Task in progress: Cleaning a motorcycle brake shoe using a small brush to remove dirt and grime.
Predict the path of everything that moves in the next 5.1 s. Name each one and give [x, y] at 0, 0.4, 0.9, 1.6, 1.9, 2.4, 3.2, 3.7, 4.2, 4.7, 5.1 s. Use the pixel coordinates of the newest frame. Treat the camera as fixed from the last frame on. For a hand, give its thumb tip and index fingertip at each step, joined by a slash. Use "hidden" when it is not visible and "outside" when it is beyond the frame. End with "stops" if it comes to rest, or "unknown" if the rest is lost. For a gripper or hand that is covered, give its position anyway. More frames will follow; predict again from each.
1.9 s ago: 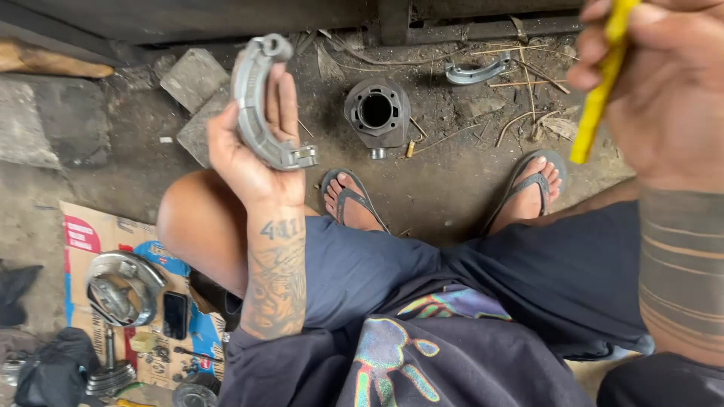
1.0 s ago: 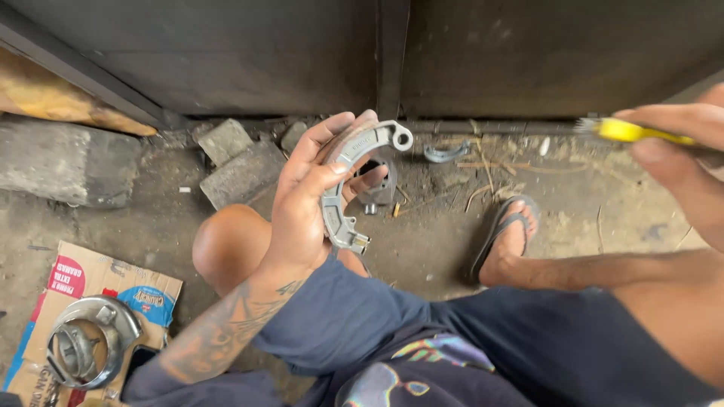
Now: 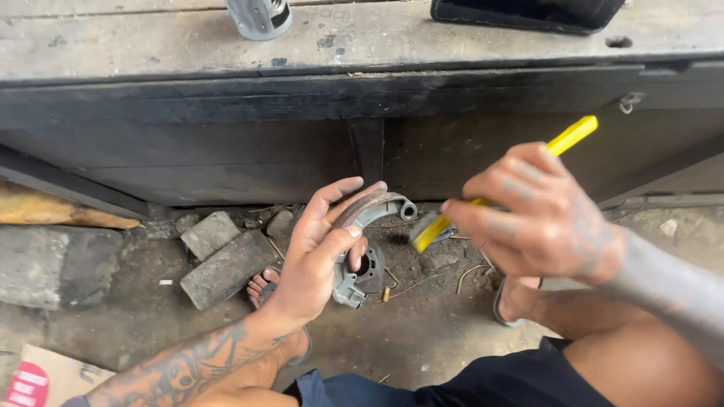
curved metal brake shoe: [348, 228] [360, 234] [369, 246] [376, 218] [384, 215] [390, 218] [391, 238] [389, 240] stops
yellow wire brush: [503, 184] [518, 187] [508, 182] [455, 217] [453, 211] [448, 221] [456, 224] [455, 217] [454, 231] stops
left hand: [351, 232]/[358, 183] [363, 244]/[381, 199] [368, 231]/[388, 201] [372, 220]/[376, 178] [379, 237]/[391, 187] [380, 223]/[399, 198] [379, 220]/[399, 205] [375, 216]/[399, 211] [372, 219]/[395, 210] stops
right hand: [469, 218]/[448, 210] [474, 227]/[458, 209] [491, 191]/[483, 177] [441, 207]/[447, 196] [443, 202]/[445, 193] [434, 218]/[439, 201] [444, 229]/[440, 214] [447, 218]/[442, 204] [440, 232]/[438, 220] stops

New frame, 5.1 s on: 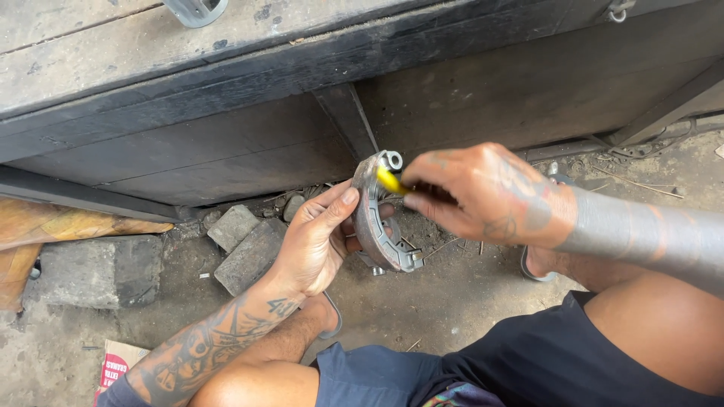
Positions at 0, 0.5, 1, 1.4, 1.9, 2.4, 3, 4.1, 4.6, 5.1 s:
yellow wire brush: [432, 197] [431, 193] [434, 179] [428, 195] [437, 179] [437, 186] [431, 191] [426, 219] [433, 198] [433, 198]
left hand: [349, 197]/[375, 180] [350, 196]/[374, 179] [347, 193]/[374, 179] [346, 194]/[370, 177] [348, 193]/[378, 182] [348, 194]/[374, 180] [344, 192]/[369, 182] [345, 194]/[373, 187] stops
right hand: [418, 202]/[411, 189] [417, 200]/[409, 186] [423, 182]/[417, 166] [417, 202]/[408, 187] [425, 180]/[420, 168] [422, 190]/[417, 178] [420, 196]/[411, 180] [418, 225]/[408, 206] [421, 204]/[412, 188] [421, 203]/[408, 189]

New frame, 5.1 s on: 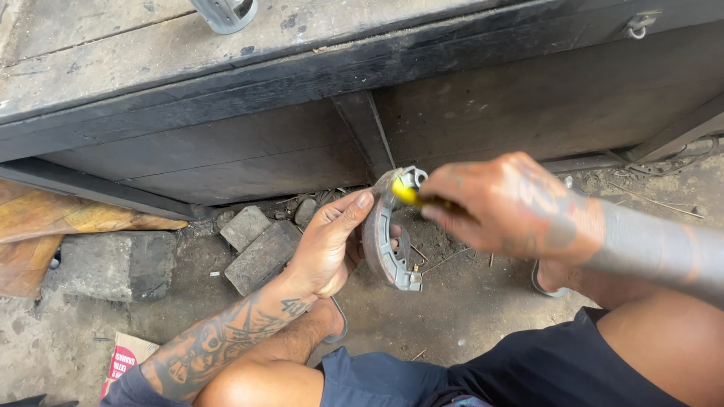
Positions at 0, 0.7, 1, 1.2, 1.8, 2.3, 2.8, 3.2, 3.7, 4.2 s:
yellow wire brush: [448, 207] [458, 192] [457, 188] [443, 213] [443, 215] [459, 185] [448, 211] [454, 189] [445, 218] [454, 191]
right hand: [436, 211]/[424, 197] [444, 192]/[439, 178] [443, 180]/[440, 168] [430, 217]/[424, 201] [432, 222]/[423, 204] [442, 186]/[441, 173] [434, 217]/[428, 200] [440, 190]/[439, 180] [431, 223]/[427, 206] [437, 191]/[436, 178]

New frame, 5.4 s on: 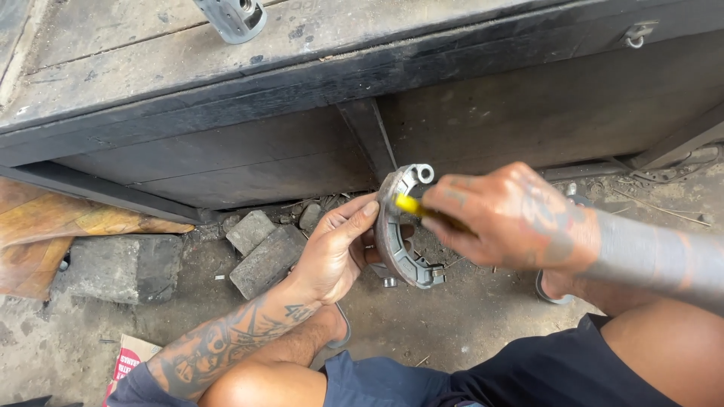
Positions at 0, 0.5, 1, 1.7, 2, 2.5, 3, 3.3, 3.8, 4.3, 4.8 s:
yellow wire brush: [450, 220] [455, 200] [453, 203] [457, 192] [458, 191] [446, 227] [457, 196] [455, 198] [447, 246] [456, 200] [452, 259]
left hand: [369, 210]/[396, 196] [368, 206]/[395, 193] [370, 208]/[396, 195] [369, 207]/[396, 193] [368, 206]/[396, 195] [372, 209]/[398, 197] [369, 205]/[395, 195] [370, 208]/[395, 196] [379, 214]/[403, 205] [377, 209]/[400, 200] [383, 217]/[409, 209]
right hand: [436, 221]/[433, 209] [440, 199]/[438, 189] [442, 204]/[436, 191] [444, 191]/[442, 180] [445, 190]/[444, 180] [435, 232]/[426, 213] [445, 198]/[443, 188] [442, 202]/[438, 188] [440, 256]/[418, 235] [445, 205]/[440, 192] [439, 274]/[431, 259]

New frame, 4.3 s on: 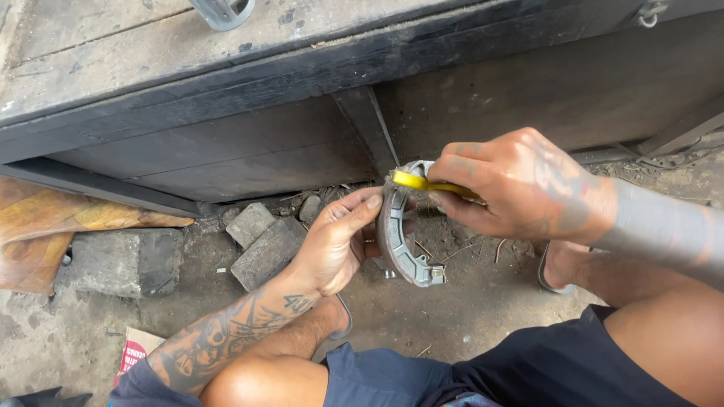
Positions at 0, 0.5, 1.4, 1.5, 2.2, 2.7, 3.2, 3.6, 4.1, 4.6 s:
yellow wire brush: [455, 190] [451, 252] [465, 245] [467, 250] [468, 240] [469, 230] [469, 226] [453, 203] stops
right hand: [444, 195]/[438, 182] [437, 267]/[429, 252] [444, 270]/[430, 255] [443, 281]/[423, 269] [437, 270]/[421, 259] [438, 269]/[423, 255] [439, 260]/[425, 248] [441, 212]/[436, 198] [439, 216]/[436, 206] [435, 210]/[437, 203]

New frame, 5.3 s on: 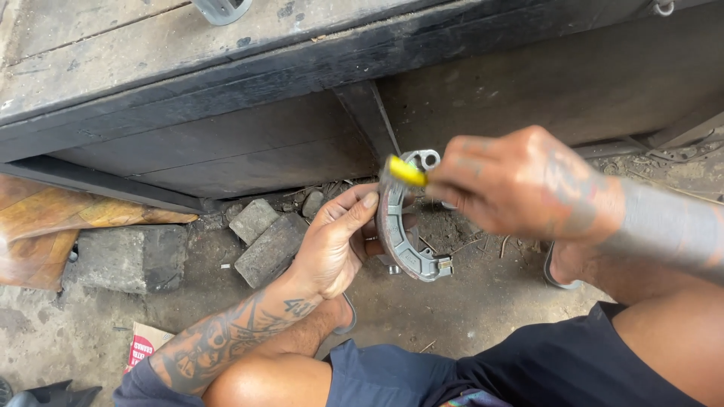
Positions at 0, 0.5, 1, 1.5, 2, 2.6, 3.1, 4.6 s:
curved metal brake shoe: [391, 218] [391, 213] [393, 222] [394, 220] [400, 218] [425, 255] [400, 229] [392, 230]
yellow wire brush: [452, 187] [451, 197] [555, 56] [544, 71] [538, 82] [524, 115] [544, 148] [553, 191]
left hand: [369, 199]/[392, 188] [369, 197]/[392, 186] [373, 207]/[401, 192] [373, 214]/[398, 201] [382, 228]/[402, 210] [416, 277]/[426, 248] [397, 263]/[393, 234] [398, 271]/[391, 250]
right hand: [440, 188]/[444, 185] [439, 200]/[442, 194] [532, 69]/[544, 46] [529, 90]/[537, 65] [521, 98]/[529, 71] [496, 131]/[489, 113] [516, 185]/[496, 165] [502, 235]/[474, 218]

